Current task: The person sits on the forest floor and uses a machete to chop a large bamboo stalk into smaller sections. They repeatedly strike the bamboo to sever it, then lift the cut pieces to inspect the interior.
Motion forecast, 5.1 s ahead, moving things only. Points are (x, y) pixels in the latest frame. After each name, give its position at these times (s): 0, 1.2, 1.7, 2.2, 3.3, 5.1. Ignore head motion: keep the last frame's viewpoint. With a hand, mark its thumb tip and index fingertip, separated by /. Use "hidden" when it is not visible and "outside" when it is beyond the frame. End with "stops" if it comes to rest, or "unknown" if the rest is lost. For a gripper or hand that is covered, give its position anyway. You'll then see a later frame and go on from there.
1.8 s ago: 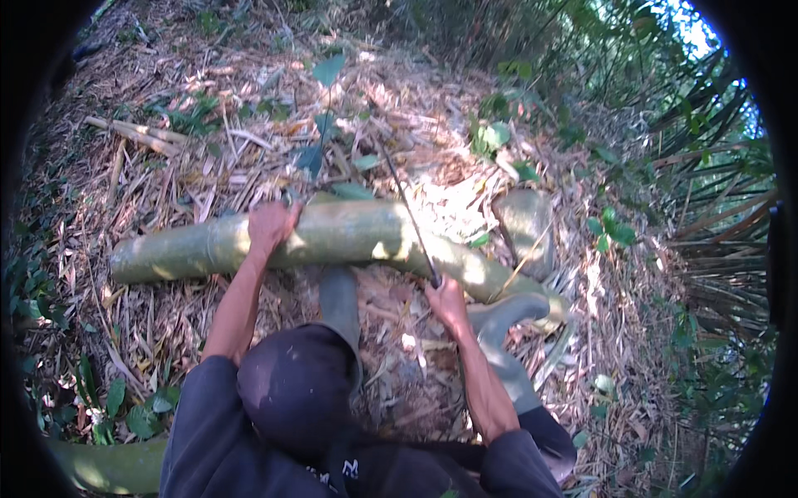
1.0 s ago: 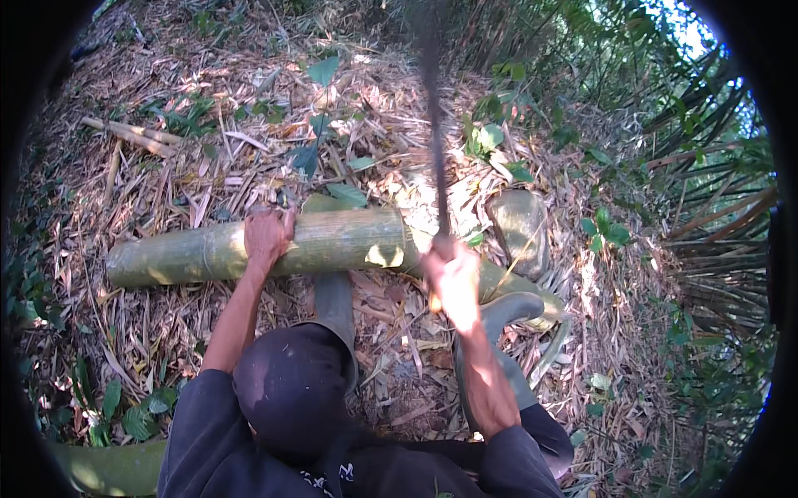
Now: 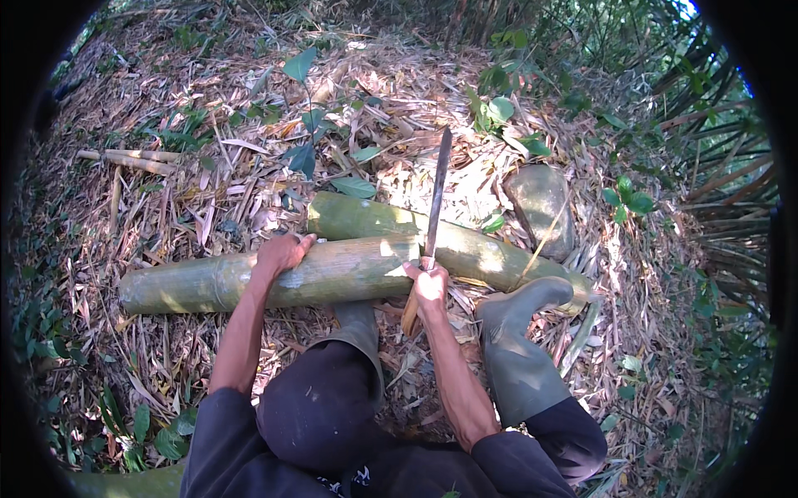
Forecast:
machete with wooden handle: (434, 224) (637, 281) (498, 124) (412, 186) (429, 222) (453, 201)
thick green bamboo section with a middle node: (264, 278) (247, 266) (244, 267) (243, 278) (249, 261) (288, 254)
left hand: (313, 237)/(295, 249) (297, 230)/(281, 224) (296, 230)/(280, 225) (293, 239)/(277, 233) (295, 242)/(281, 233) (346, 277)/(328, 216)
right hand: (407, 260)/(413, 267) (490, 247)/(511, 234) (442, 252)/(453, 249) (432, 281)/(438, 275) (442, 293)/(445, 283) (465, 264)/(468, 260)

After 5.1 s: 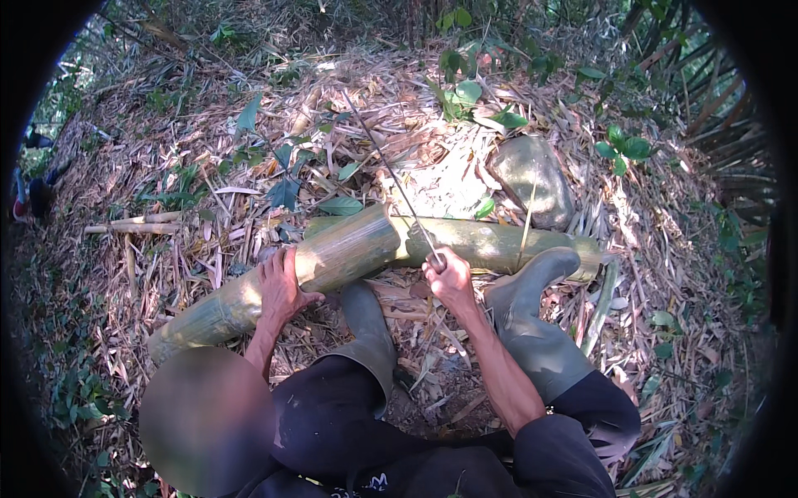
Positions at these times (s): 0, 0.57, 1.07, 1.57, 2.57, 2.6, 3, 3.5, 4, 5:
machete with wooden handle: (407, 202) (590, 259) (489, 122) (365, 185) (392, 237) (386, 231) (430, 239) (402, 193) (403, 190) (596, 199)
thick green bamboo section with a middle node: (268, 286) (244, 306) (246, 308) (246, 309) (249, 301) (244, 299) (249, 308) (263, 295) (264, 289) (252, 302)
left hand: (325, 296)/(295, 245) (304, 310)/(275, 261) (303, 312)/(273, 265) (308, 306)/(276, 262) (310, 293)/(278, 250) (308, 294)/(275, 253) (311, 309)/(280, 271) (324, 305)/(292, 274) (326, 294)/(297, 247) (313, 305)/(284, 258)
right hand: (432, 261)/(436, 256) (401, 262)/(418, 251) (406, 256)/(418, 247) (404, 285)/(412, 271) (433, 284)/(434, 272) (427, 283)/(427, 271) (414, 288)/(418, 281) (396, 250)/(399, 238) (415, 259)/(423, 250) (415, 259)/(429, 244)

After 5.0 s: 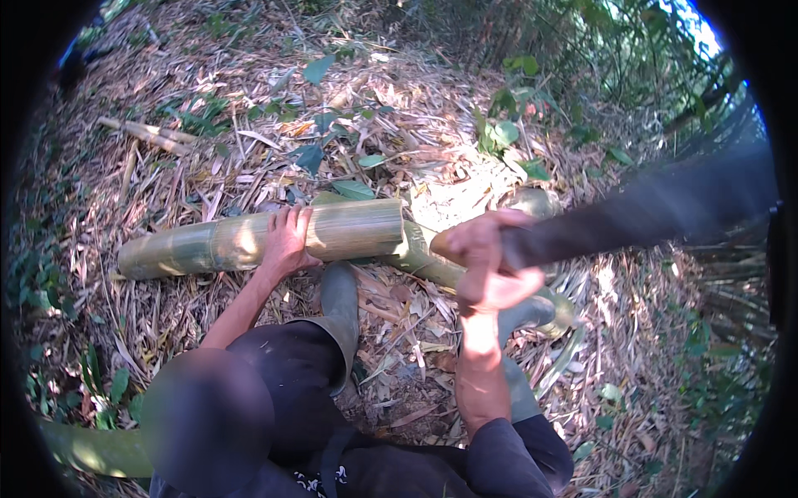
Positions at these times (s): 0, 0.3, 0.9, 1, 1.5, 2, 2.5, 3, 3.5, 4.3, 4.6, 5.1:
machete with wooden handle: (611, 222) (395, 217) (406, 212) (422, 210) (448, 255) (593, 284) (588, 235) (541, 143) (448, 229) (451, 189) (431, 230) (469, 199)
thick green bamboo section with a middle node: (259, 239) (245, 245) (252, 236) (261, 239) (257, 234) (265, 237) (261, 236) (259, 234) (272, 234) (296, 238) (265, 237) (267, 234)
left hand: (315, 263)/(307, 209) (307, 266)/(297, 213) (312, 258)/(301, 206) (311, 261)/(300, 209) (323, 247)/(311, 197) (328, 261)/(314, 212) (323, 259)/(310, 213) (321, 260)/(306, 216) (333, 259)/(319, 209) (349, 263)/(343, 207) (333, 262)/(323, 206) (329, 260)/(318, 204)
right hand: (470, 227)/(483, 219) (414, 278)/(420, 274) (421, 290)/(425, 279) (415, 280)/(419, 270) (443, 287)/(444, 288) (460, 245)/(467, 239) (444, 217)/(452, 217) (433, 220)/(442, 212) (441, 288)/(445, 288) (454, 257)/(462, 253) (437, 273)/(444, 273) (434, 258)/(440, 258)

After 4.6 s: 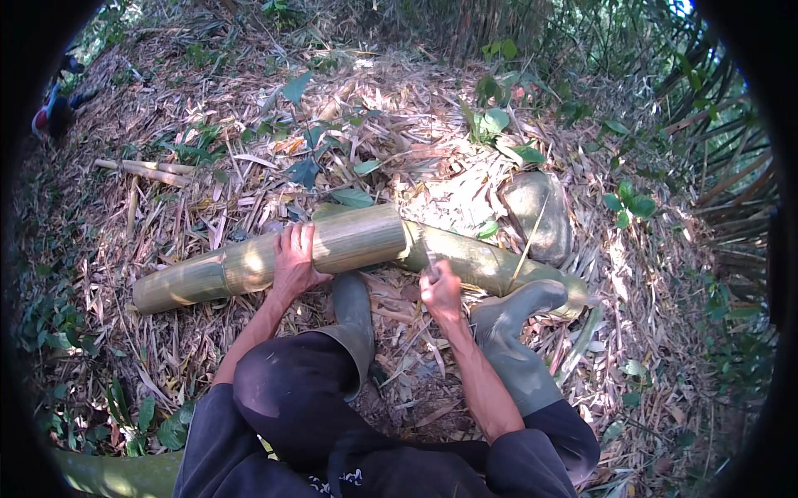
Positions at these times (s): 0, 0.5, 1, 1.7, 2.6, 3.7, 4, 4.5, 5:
machete with wooden handle: (421, 234) (453, 199) (558, 172) (440, 236) (458, 156) (439, 246) (437, 152) (427, 203) (370, 247)
thick green bamboo section with a middle node: (266, 260) (267, 258) (279, 259) (289, 257) (281, 261) (290, 256) (283, 261) (264, 263) (198, 298)
left hand: (334, 276)/(316, 224) (329, 275)/(310, 223) (340, 278)/(320, 226) (353, 272)/(335, 223) (343, 275)/(320, 233) (346, 275)/(328, 219) (346, 281)/(325, 226) (327, 283)/(304, 232) (287, 308)/(256, 254)
right hand: (433, 275)/(440, 274) (426, 262)/(431, 261) (438, 241)/(446, 242) (452, 273)/(455, 271) (432, 240)/(442, 238) (444, 277)/(452, 272) (441, 253)/(448, 249) (420, 258)/(428, 256) (391, 320)/(399, 317)

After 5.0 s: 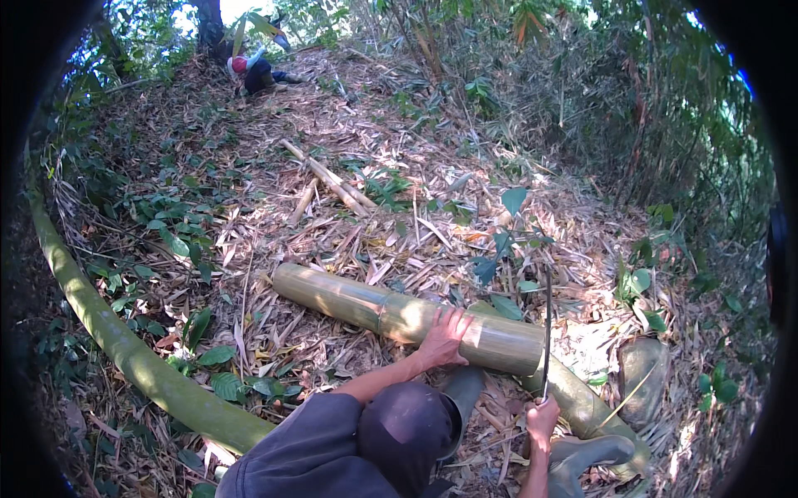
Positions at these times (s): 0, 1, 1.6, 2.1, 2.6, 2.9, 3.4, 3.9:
machete with wooden handle: (547, 349) (602, 341) (592, 359) (579, 379) (580, 371) (633, 322) (631, 315) (624, 323)
thick green bamboo section with a middle node: (405, 319) (485, 331) (494, 335) (495, 332) (501, 334) stops
left hand: (468, 362)/(472, 315) (509, 360)/(513, 319) (516, 364)/(521, 326) (516, 362)/(522, 326) (516, 365)/(523, 331) stops
right hand: (536, 402)/(540, 402) (581, 381)/(584, 380) (584, 382)/(588, 382) (570, 398)/(571, 399) (571, 394)/(576, 394) (603, 360)/(607, 363) (604, 359)/(605, 363) (601, 368)/(602, 371)

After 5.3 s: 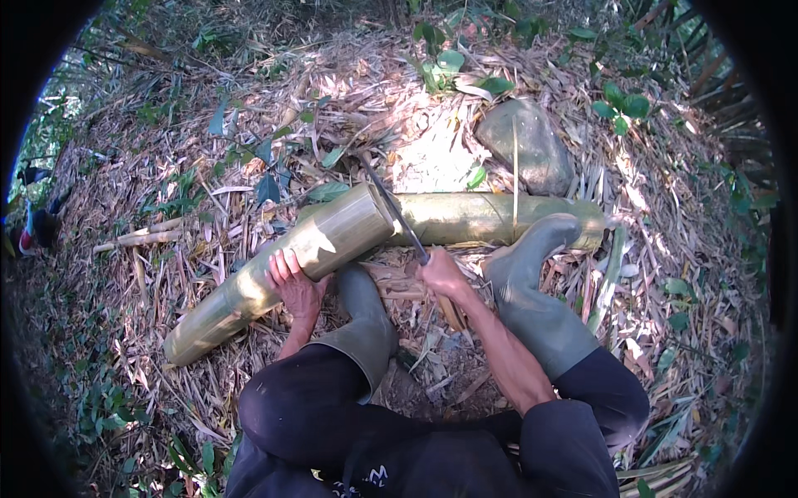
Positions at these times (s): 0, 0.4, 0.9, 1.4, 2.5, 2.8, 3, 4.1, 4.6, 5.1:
machete with wooden handle: (403, 224) (418, 233) (417, 241) (416, 237) (408, 240) (407, 299) (367, 340) (315, 364) stops
thick green bamboo section with a middle node: (274, 276) (283, 268) (284, 275) (284, 273) (260, 284) (216, 324) (194, 348) (191, 353) (190, 341) hidden
left hand: (334, 274)/(294, 251) (338, 266)/(297, 244) (341, 267)/(302, 244) (338, 268)/(300, 246) (323, 281)/(281, 256) (264, 299)/(236, 282) (237, 319)/(216, 306) (183, 378)/(185, 357) (179, 347)/(183, 323) (179, 340)/(226, 341)
right hand: (425, 270)/(428, 274) (425, 278)/(431, 278) (430, 273)/(434, 274) (428, 272)/(429, 274) (426, 291)/(432, 291) (401, 360)/(421, 354) (373, 391)/(390, 384) (248, 290)/(263, 289) (342, 406)/(376, 361) unknown

